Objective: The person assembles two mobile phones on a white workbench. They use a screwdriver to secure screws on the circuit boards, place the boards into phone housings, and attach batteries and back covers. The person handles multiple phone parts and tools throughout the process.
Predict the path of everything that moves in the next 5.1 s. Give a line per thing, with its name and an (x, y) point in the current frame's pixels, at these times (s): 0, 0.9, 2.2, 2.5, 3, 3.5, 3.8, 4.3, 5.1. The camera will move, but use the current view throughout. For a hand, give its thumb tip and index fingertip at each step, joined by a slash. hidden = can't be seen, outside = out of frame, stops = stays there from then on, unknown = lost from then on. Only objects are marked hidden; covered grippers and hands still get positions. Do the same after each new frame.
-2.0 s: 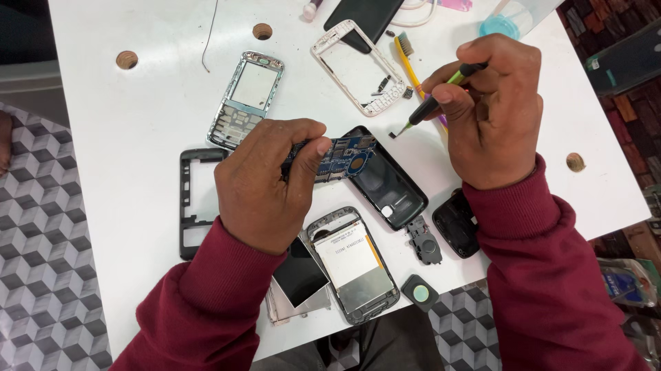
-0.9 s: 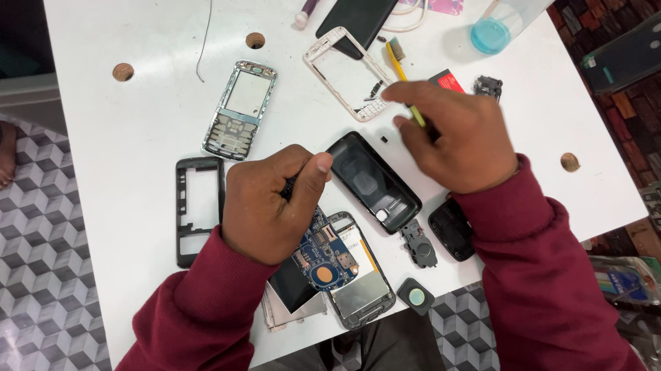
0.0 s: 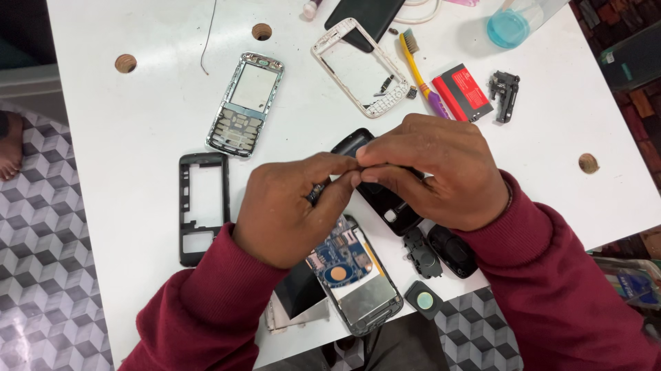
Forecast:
blue circuit board: (333, 249) (329, 244) (341, 245) (336, 255) (337, 246) (353, 185) (347, 183) (337, 186) (358, 173)
green and black screwdriver: hidden (469, 126) (446, 164) (444, 183) (453, 148) (465, 125) (479, 128) (455, 126) (498, 134)
left hand: (353, 179)/(354, 167) (346, 175)/(352, 163) (357, 180)/(354, 176) (355, 178)/(352, 182) (340, 168)/(356, 165) (332, 150)/(327, 133) (317, 142)/(308, 129) (343, 174)/(325, 134) (347, 168)/(340, 163)
right hand: (364, 175)/(367, 153) (463, 151)/(534, 81) (378, 189)/(387, 163) (378, 190)/(384, 171) (381, 172)/(426, 138) (402, 154)/(504, 109) (413, 153)/(567, 107) (400, 151)/(523, 76) (410, 152)/(486, 105)

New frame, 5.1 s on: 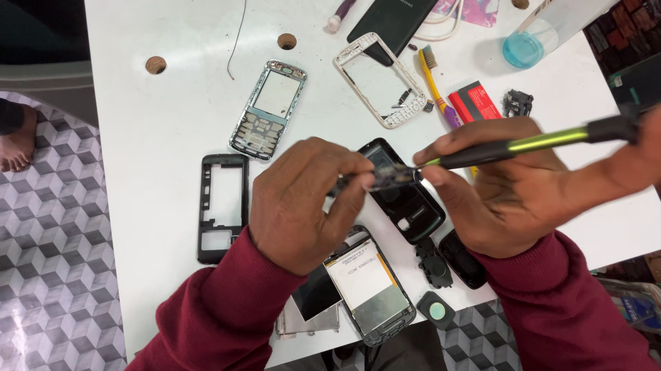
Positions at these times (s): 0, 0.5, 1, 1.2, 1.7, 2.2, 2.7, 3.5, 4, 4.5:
blue circuit board: (378, 178) (369, 162) (394, 188) (394, 183) (392, 194) (392, 193) (392, 191) (372, 200) (371, 185) (366, 181)
green and black screwdriver: (522, 146) (535, 159) (532, 168) (529, 184) (527, 178) (500, 134) (518, 168) (512, 170) (468, 180) (465, 190)
left hand: (368, 173)/(361, 168) (355, 164)/(352, 162) (388, 188)/(379, 177) (385, 189)/(378, 175) (387, 193)/(380, 176) (392, 205)/(380, 186) (388, 198)/(379, 184) (385, 199)/(377, 180) (351, 176)/(346, 124) (344, 167)/(340, 138)
right hand: (432, 160)/(512, 118) (439, 171)/(466, 145) (439, 173)/(474, 146) (437, 176)/(465, 151) (441, 175)/(467, 152) (432, 166)/(606, 76) (437, 184)/(456, 159) (427, 184)/(449, 158) (428, 185)/(507, 151) (418, 187)/(483, 178)

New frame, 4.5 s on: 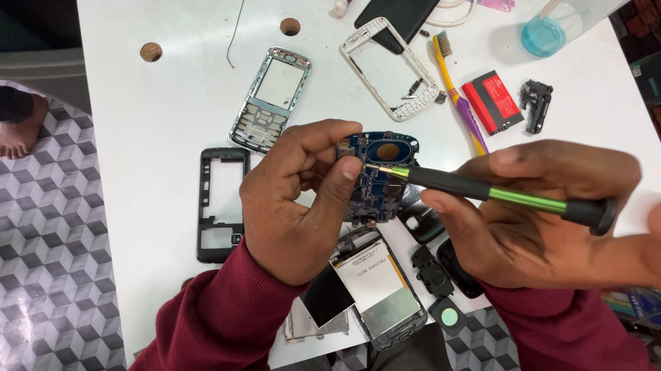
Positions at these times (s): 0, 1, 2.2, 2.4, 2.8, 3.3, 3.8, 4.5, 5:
blue circuit board: (378, 178) (371, 153) (388, 180) (393, 181) (397, 181) (398, 181) (384, 185) (377, 178) (373, 162)
green and black screwdriver: (487, 192) (357, 168) hidden hidden hidden hidden (440, 203) (442, 202) (439, 195)
left hand: (355, 162)/(351, 131) (339, 157)/(330, 142) (352, 176)/(352, 180) (354, 179)/(359, 184) (352, 182)/(364, 186) (369, 180)/(370, 172) (352, 178)/(368, 171) (363, 178)/(364, 156) (374, 176)/(356, 147)
right hand: (435, 187)/(509, 179) (401, 180)/(383, 169) (419, 205)/(396, 185) (442, 190)/(399, 187) (457, 194)/(405, 187) (425, 201)/(391, 192) (435, 192)/(407, 192) (436, 197)/(405, 187) (431, 189)/(403, 179)

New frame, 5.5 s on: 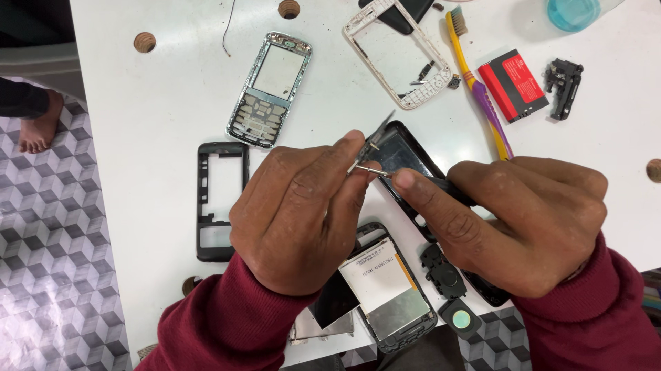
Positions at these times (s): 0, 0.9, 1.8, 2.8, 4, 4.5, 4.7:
blue circuit board: (371, 144) (415, 183) (391, 157) (388, 158) (368, 143) (369, 141) (368, 136)
green and black screwdriver: (446, 188) (445, 184) (464, 180) (388, 167) (395, 138) (419, 125) (435, 114)
left hand: (376, 159)/(356, 131) (388, 185)/(394, 166) (393, 174)/(368, 138) (357, 161)/(356, 116) (341, 144)/(319, 111) stops
right hand: (434, 183)/(402, 172) (430, 176)/(399, 181) (442, 175)/(417, 166) (430, 169)/(404, 156) (453, 151)/(420, 129) (459, 137)/(436, 115) (472, 130)/(454, 102)

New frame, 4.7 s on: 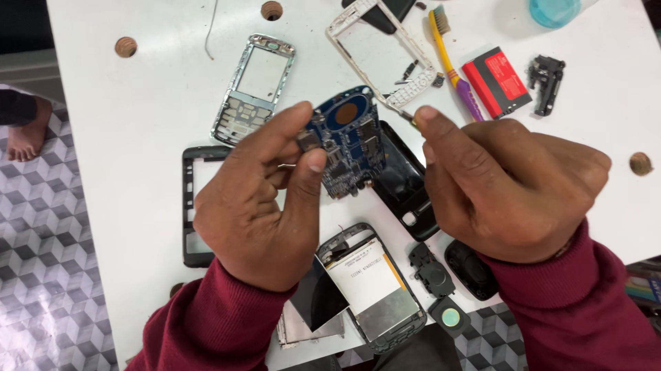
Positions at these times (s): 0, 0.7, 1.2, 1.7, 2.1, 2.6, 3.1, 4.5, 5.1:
blue circuit board: (345, 143) (345, 154) (347, 156) (342, 161) (338, 149) (335, 147) (332, 144) (330, 148) (327, 146)
green and black screwdriver: (411, 120) (484, 142) (465, 220) (440, 235) (429, 214) (428, 120) (452, 117) (448, 188) (448, 155)
left hand: (319, 150)/(298, 118) (296, 166)/(302, 112) (315, 153)/(315, 118) (318, 152)/(262, 78) (318, 136)/(307, 121) (326, 137)/(303, 85) (334, 155)/(318, 94) (324, 132)/(317, 112) (340, 146)/(303, 85)
right hand: (449, 135)/(429, 108) (498, 153)/(475, 131) (409, 207)/(427, 174) (390, 218)/(383, 201) (381, 193)/(372, 179) (407, 154)/(380, 153) (421, 141)/(401, 138) (441, 218)/(432, 154) (399, 153)/(411, 138)

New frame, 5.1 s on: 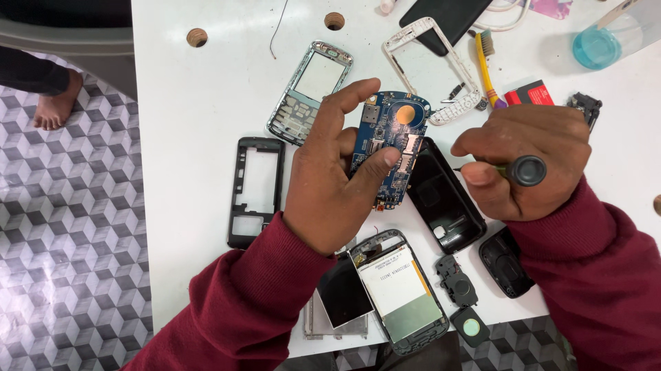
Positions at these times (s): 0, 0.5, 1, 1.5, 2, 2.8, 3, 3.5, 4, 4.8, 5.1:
blue circuit board: (390, 148) (388, 151) (379, 152) (415, 155) (507, 84) (414, 125) (409, 129) (399, 162) stops
green and black screwdriver: (508, 171) (514, 166) (521, 157) (499, 155) (595, 85) (478, 121) (483, 117) (488, 115) (439, 184) (433, 172) (461, 140)
glossy black back cover: (442, 197) (442, 197) (442, 197) (442, 197) (443, 197) (429, 156) (423, 160) (409, 143) (415, 126) stops
small black speaker module: (455, 281) (455, 281) (455, 281) (455, 281) (455, 281) (455, 281) (455, 281) (455, 281) (455, 281) (428, 230) (417, 184)
left hand: (400, 151)/(371, 89) (388, 147)/(366, 86) (371, 185)/(367, 79) (378, 175)/(393, 94) (385, 210)/(417, 189) (389, 156)/(390, 139) (388, 149)/(391, 129) (373, 146)/(376, 123) (313, 145)/(342, 128) (337, 154)/(361, 160) (457, 308)/(465, 287)
right hand: (465, 164)/(468, 152) (471, 173)/(466, 142) (478, 159)/(465, 135) (445, 138)/(456, 117) (569, 82)/(555, 61) (441, 126)/(438, 103) (448, 118)/(439, 115) (439, 128)/(444, 111) (413, 210)/(417, 173) (423, 221)/(434, 173) (433, 164)/(463, 139)

